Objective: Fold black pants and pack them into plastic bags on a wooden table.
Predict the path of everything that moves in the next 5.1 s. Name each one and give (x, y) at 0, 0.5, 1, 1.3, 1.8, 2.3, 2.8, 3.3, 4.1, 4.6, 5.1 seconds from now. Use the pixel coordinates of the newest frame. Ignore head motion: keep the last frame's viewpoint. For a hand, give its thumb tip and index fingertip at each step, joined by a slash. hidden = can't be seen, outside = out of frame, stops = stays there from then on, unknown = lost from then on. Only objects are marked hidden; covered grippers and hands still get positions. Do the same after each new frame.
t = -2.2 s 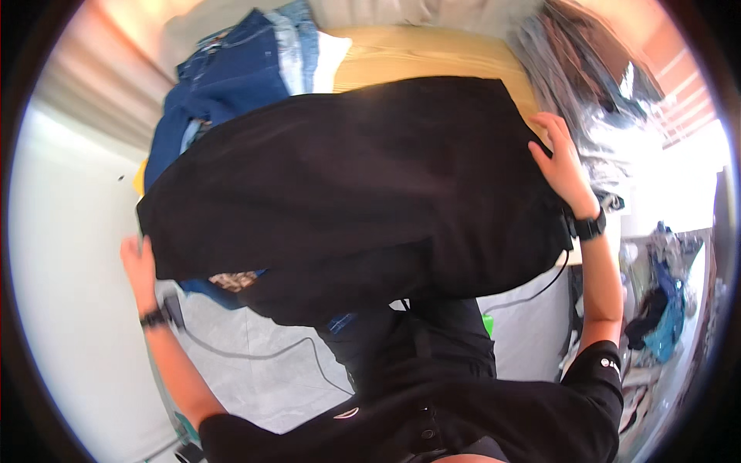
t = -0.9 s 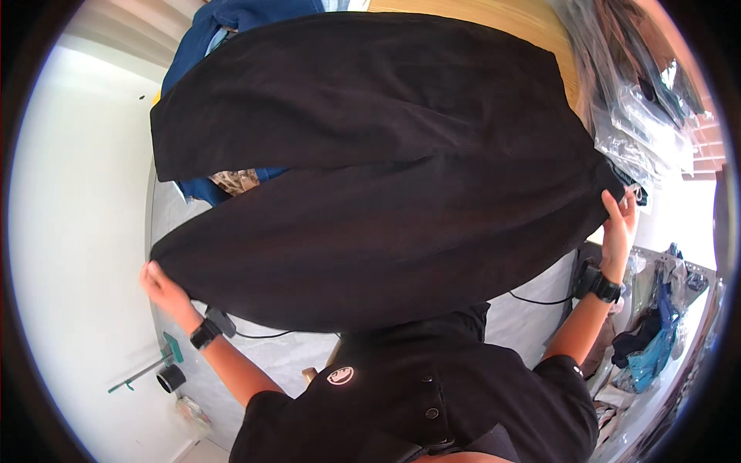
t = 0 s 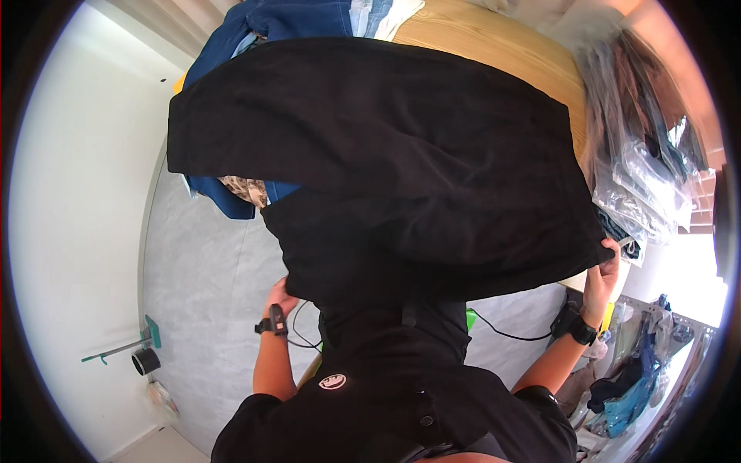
black pants: (405, 168) (374, 158) (369, 119) (362, 120) (360, 104) (361, 112) (360, 113) (345, 112) (362, 113) (362, 114) (347, 116)
left hand: (292, 272)/(301, 267) (106, 224)/(109, 207) (194, 120)/(189, 126) (186, 118)/(183, 120) (154, 92)/(159, 90) (170, 140)/(174, 139) (181, 164)/(191, 172) (185, 159)/(202, 145) (171, 181)/(159, 178) (257, 100)/(250, 74) (199, 180)/(209, 172)
right hand: (590, 257)/(603, 240) (646, 163)/(648, 153) (574, 117)/(580, 124) (582, 111)/(586, 113) (596, 85)/(597, 86) (575, 109)/(580, 119) (578, 114)/(591, 100) (530, 188)/(519, 171) (548, 170)/(555, 163) (538, 171)/(559, 160) (553, 151)/(538, 140)

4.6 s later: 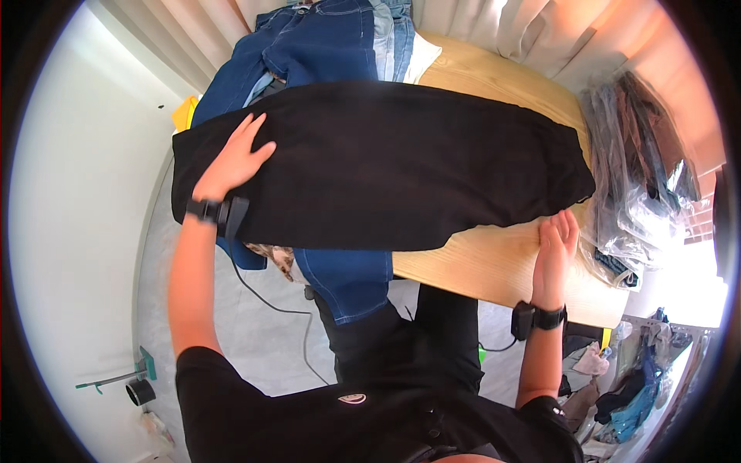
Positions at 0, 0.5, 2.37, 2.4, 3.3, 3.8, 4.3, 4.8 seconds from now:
black pants: (382, 164) (368, 167) (470, 146) (471, 146) (473, 171) (500, 221) (463, 181) (464, 190)
left hand: (274, 145)/(266, 114) (212, 227)/(222, 218) (554, 217)/(567, 168) (544, 223)/(559, 175) (392, 260)/(421, 228) (389, 259)/(380, 246) (373, 78)/(337, 78) (396, 230)/(377, 185)
right hand: (551, 221)/(569, 208) (565, 202)/(551, 191) (569, 192)/(541, 169) (573, 193)/(542, 168) (567, 192)/(559, 184) (620, 220)/(646, 197) (579, 140)/(585, 144) (562, 230)/(595, 210)

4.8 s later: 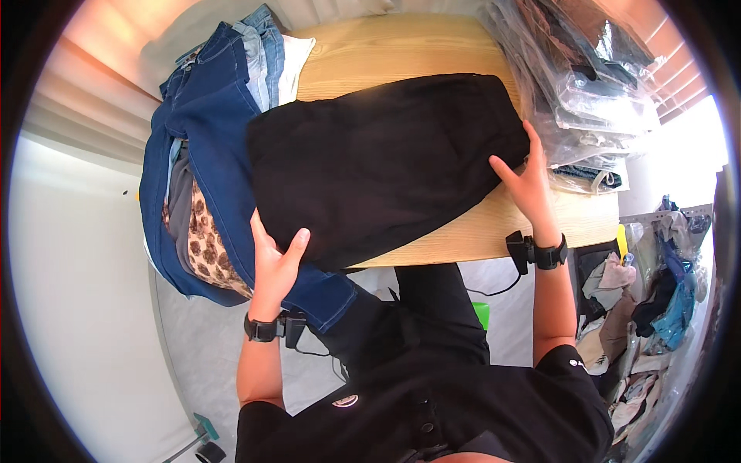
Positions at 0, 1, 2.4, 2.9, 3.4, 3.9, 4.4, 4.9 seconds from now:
black pants: (380, 162) (373, 163) (395, 135) (432, 135) (401, 128) (359, 135) (376, 135) (389, 135)
left hand: (311, 231)/(282, 198) (286, 224)/(254, 206) (298, 92)/(299, 95) (339, 146)/(336, 97) (331, 126)/(338, 114) (329, 121)/(323, 92) (321, 132)/(327, 102) (333, 133)/(328, 127)
right hand: (497, 157)/(527, 121) (488, 276)/(478, 267) (505, 139)/(509, 122) (553, 148)/(544, 130) (441, 143)/(442, 94) (404, 206)/(387, 166) (487, 176)/(463, 155) (407, 221)/(412, 188)

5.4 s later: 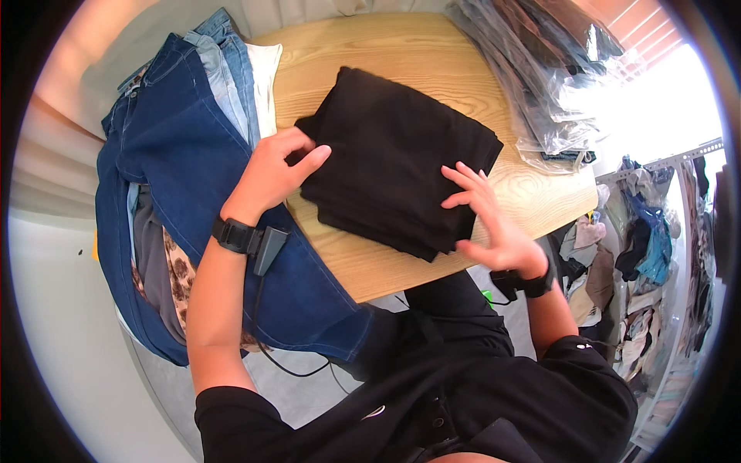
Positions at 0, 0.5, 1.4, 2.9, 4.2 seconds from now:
black pants: (399, 162) (403, 190) (399, 182) (384, 125) (382, 116)
left hand: (324, 149)/(314, 156) (323, 150)/(333, 107) (300, 125)/(292, 130) (317, 170)/(326, 127) (293, 154)/(306, 119)
right hand: (462, 241)/(452, 205) (481, 157)/(480, 122) (469, 119)/(478, 103) (459, 112)/(466, 91) (435, 146)/(422, 135)

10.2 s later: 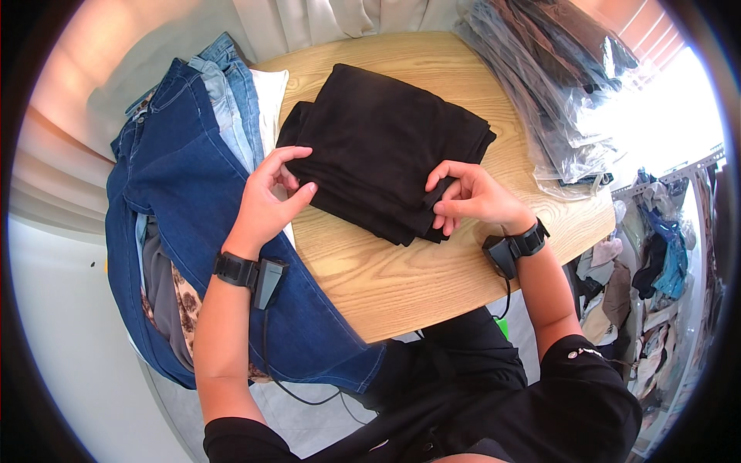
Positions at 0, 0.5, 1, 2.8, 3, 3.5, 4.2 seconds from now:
left hand: (316, 188)/(312, 150) (316, 189)/(314, 151) (316, 193)/(312, 161) (332, 212)/(323, 168) (332, 211)/(323, 167) (329, 207)/(322, 171) (326, 205)/(320, 176)

